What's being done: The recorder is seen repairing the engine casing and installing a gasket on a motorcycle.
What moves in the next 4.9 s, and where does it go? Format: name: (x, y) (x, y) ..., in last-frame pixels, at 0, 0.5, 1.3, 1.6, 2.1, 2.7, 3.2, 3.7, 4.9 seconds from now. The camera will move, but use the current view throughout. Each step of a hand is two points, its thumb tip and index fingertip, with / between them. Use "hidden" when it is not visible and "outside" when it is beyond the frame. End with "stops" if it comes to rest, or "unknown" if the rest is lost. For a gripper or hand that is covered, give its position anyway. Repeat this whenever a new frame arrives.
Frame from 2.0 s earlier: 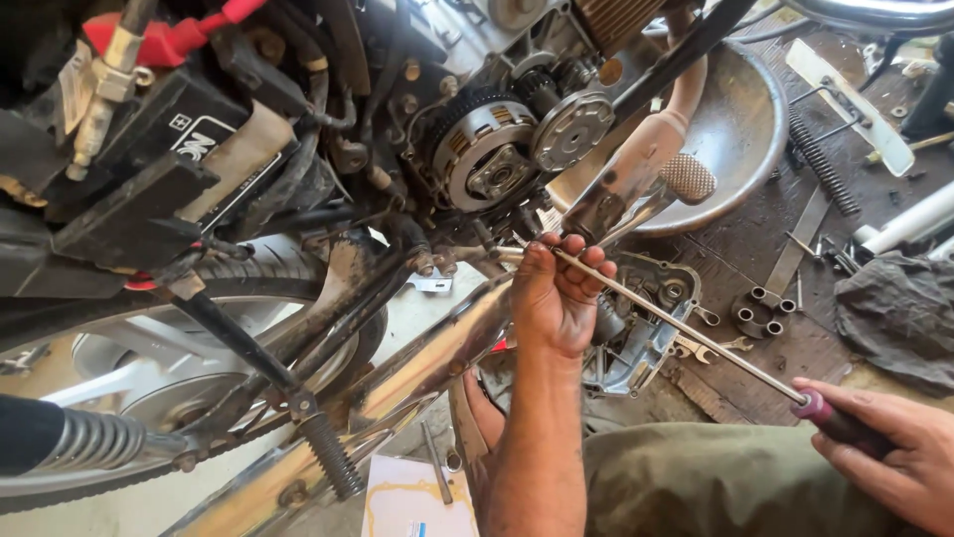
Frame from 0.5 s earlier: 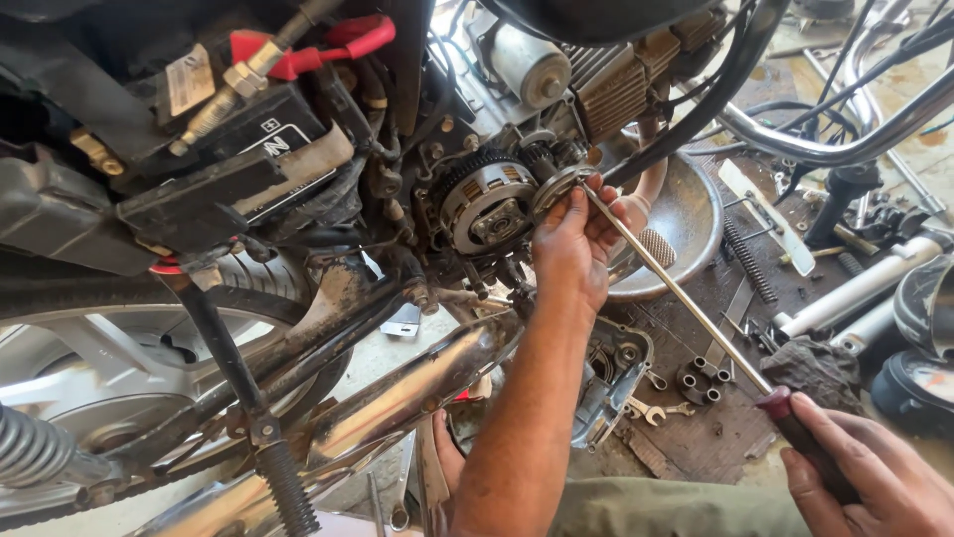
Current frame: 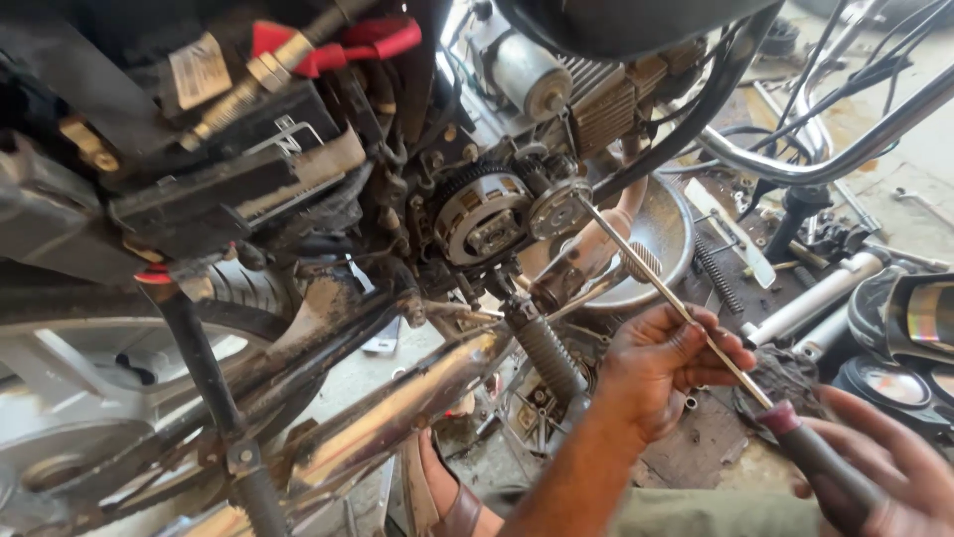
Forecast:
long screwdriver with maroon and black handle: (730, 365) (764, 364) (768, 370) (766, 372) (768, 381) (770, 377) (745, 382) stops
left hand: (695, 324)/(712, 320) (729, 336)/(748, 333) (741, 344)/(761, 333) (737, 339)/(758, 324) (756, 353)/(767, 334) (750, 348)/(759, 338) (716, 337)/(727, 322) (713, 336)/(719, 320) (718, 343)/(725, 331)
right hand: (856, 456)/(823, 422) (901, 500)/(838, 452) (821, 493)/(875, 443) (898, 503)/(883, 472) (828, 512)/(896, 461) (827, 517)/(885, 445) (802, 510)/(833, 422) (823, 518)/(823, 445) outside

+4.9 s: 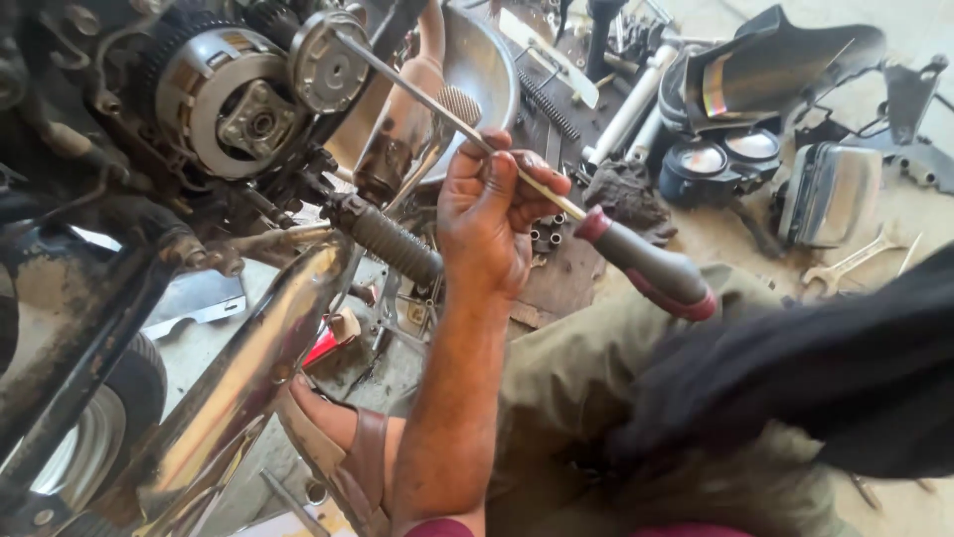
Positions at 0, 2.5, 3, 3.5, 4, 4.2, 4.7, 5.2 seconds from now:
long screwdriver with maroon and black handle: (534, 183) hidden (503, 173) (497, 167) (506, 166) (505, 161) (499, 180) (506, 181)
dark navy cloth rag: (805, 380) hidden (592, 263) (580, 252) (594, 255) (582, 240) (580, 248) (590, 253)
left hand: (497, 154)/(504, 135) outside/(238, 23) (354, 54)/(201, 3) (316, 32)/(204, 11) (301, 30)/(208, 6) (305, 37)/outside (320, 39)/outside (324, 36)/outside

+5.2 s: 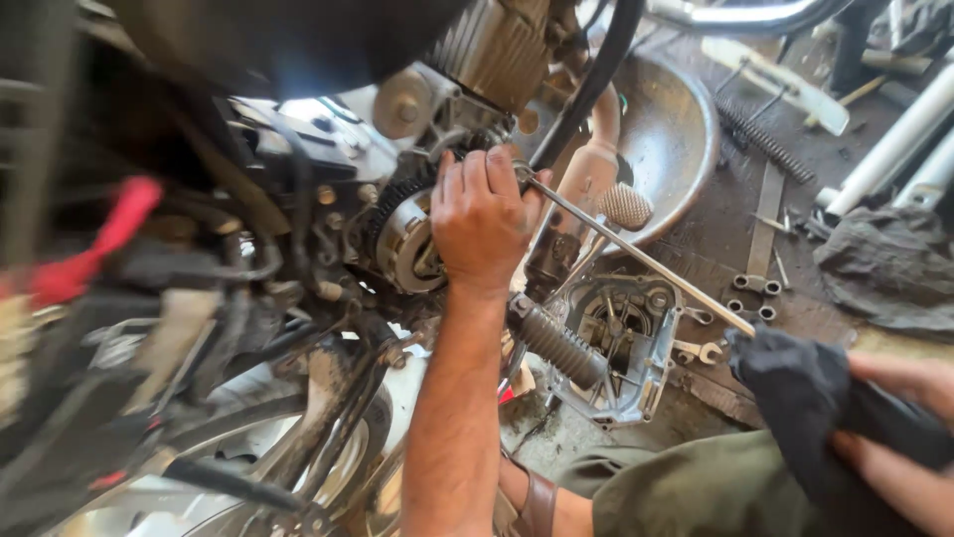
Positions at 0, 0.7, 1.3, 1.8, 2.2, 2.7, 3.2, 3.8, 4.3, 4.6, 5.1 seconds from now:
long screwdriver with maroon and black handle: (715, 307) (672, 331) (665, 326) (661, 326) (667, 334) (678, 337) (689, 342) (687, 363) (702, 373) (698, 363) (702, 351)
dark navy cloth rag: (820, 418) (779, 434) (768, 420) (765, 423) (784, 430) (801, 461) (794, 425) (804, 443) (821, 463) (816, 479) (794, 445)
left hand: (544, 177)/(499, 158) (565, 252)/(556, 236) (560, 251)/(545, 231) (494, 151)/(457, 124) (541, 161)/(510, 158) (545, 160)/(516, 152) (565, 159)/(529, 152) (558, 160)/(525, 164) (560, 155)/(523, 165) (557, 155)/(524, 158) (561, 154)/(527, 156)
right hand: (831, 433)/(834, 360) (777, 446)/(781, 373) (770, 439)/(773, 373) (769, 441)/(777, 371) (784, 458)/(776, 393) (810, 451)/(780, 393) (795, 462)/(788, 381) (799, 467)/(791, 396) (826, 468)/(792, 413) (815, 475)/(796, 409) (796, 451)/(792, 376)

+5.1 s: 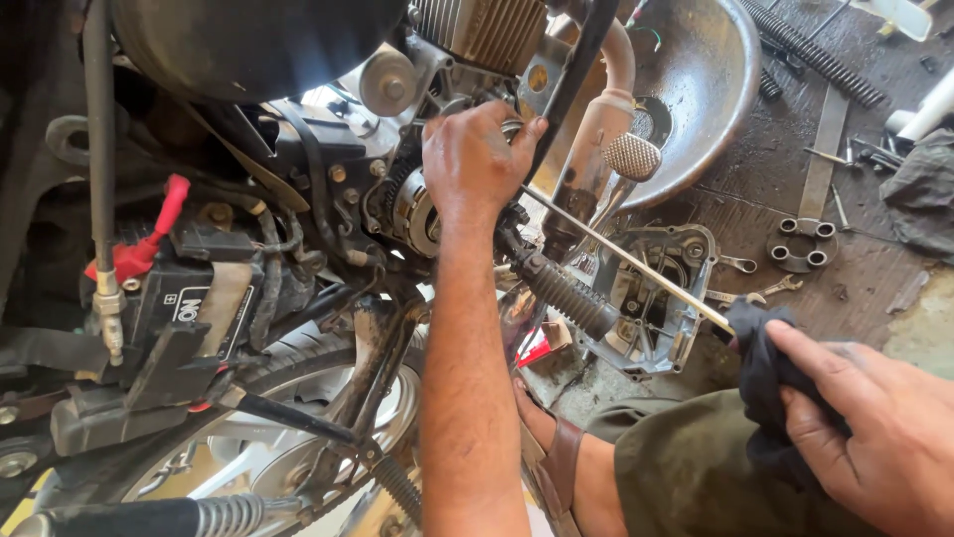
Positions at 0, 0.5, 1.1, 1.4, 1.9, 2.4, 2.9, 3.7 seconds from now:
long screwdriver with maroon and black handle: (693, 301) (696, 323) (693, 313) (674, 313) (673, 313) (665, 316) (670, 312) (704, 349)
dark navy cloth rag: (778, 388) (793, 407) (797, 408) (780, 405) (772, 411) (764, 404) (777, 391) (816, 407)
left hand: (546, 120)/(516, 124) (542, 117)/(511, 125) (489, 189)/(473, 126) (498, 213)/(459, 146) (501, 198)/(462, 140) (494, 196)/(460, 145) (541, 130)/(533, 108) (543, 118)/(547, 108)
right hand: (782, 394)/(780, 322) (790, 405)/(765, 340) (795, 402)/(768, 324) (774, 405)/(759, 328) (776, 402)/(753, 330) (759, 411)/(742, 333) (764, 410)/(761, 335) (801, 440)/(781, 399)

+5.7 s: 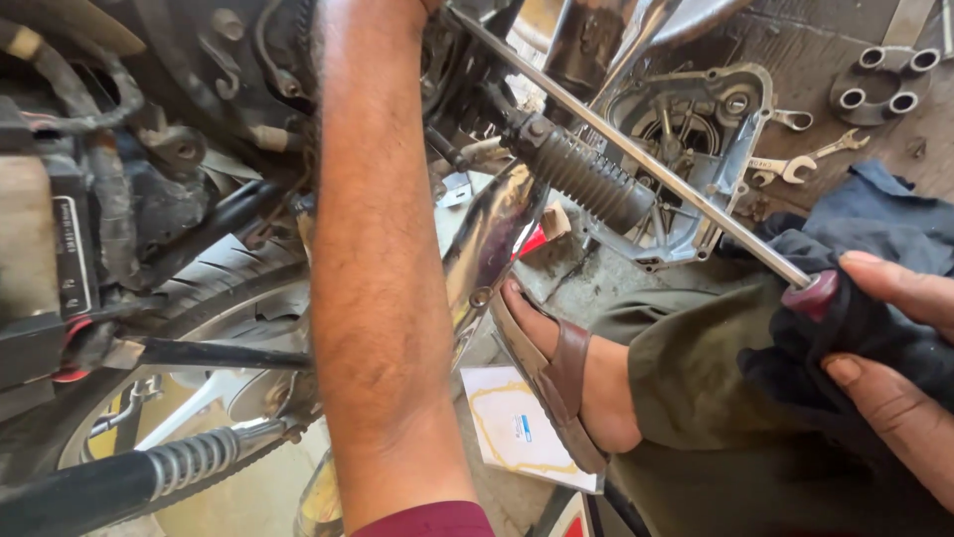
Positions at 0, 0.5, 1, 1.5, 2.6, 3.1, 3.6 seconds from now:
long screwdriver with maroon and black handle: (745, 240) (770, 238) (773, 260) outside (542, 482) (514, 513) (524, 518)
dark navy cloth rag: (857, 321) (887, 298) (908, 349) (861, 412) hidden hidden (822, 360)
right hand: (835, 357)/(860, 269) (855, 363)/(879, 281) (862, 379)/(858, 281) (800, 505)/(767, 434) unknown

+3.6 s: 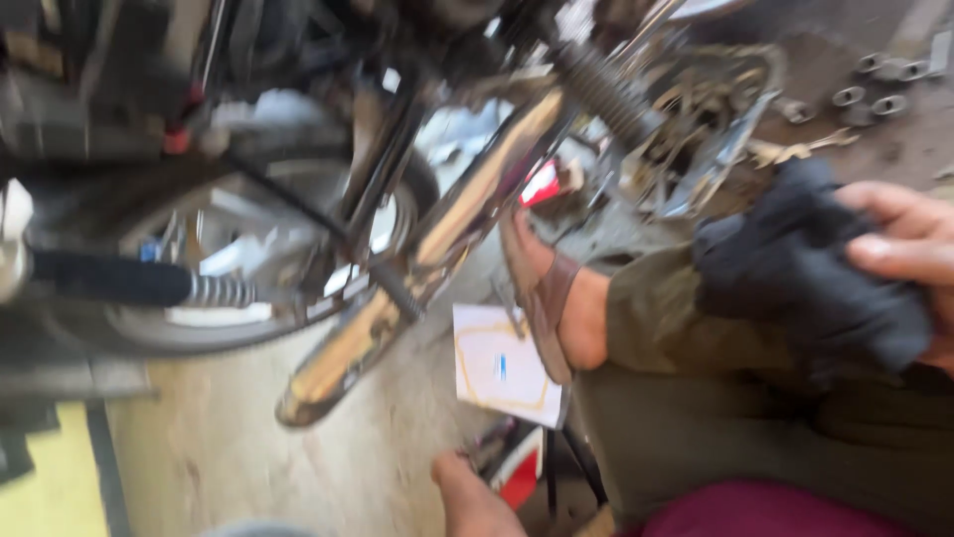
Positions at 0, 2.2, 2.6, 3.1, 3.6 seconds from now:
dark navy cloth rag: (805, 276) (723, 317) (818, 289) (827, 309) (819, 368)
right hand: (857, 242)/(825, 221) (726, 491)/(633, 432) (816, 445)/(711, 290) (828, 417)/(708, 223) (770, 315)/(668, 197)

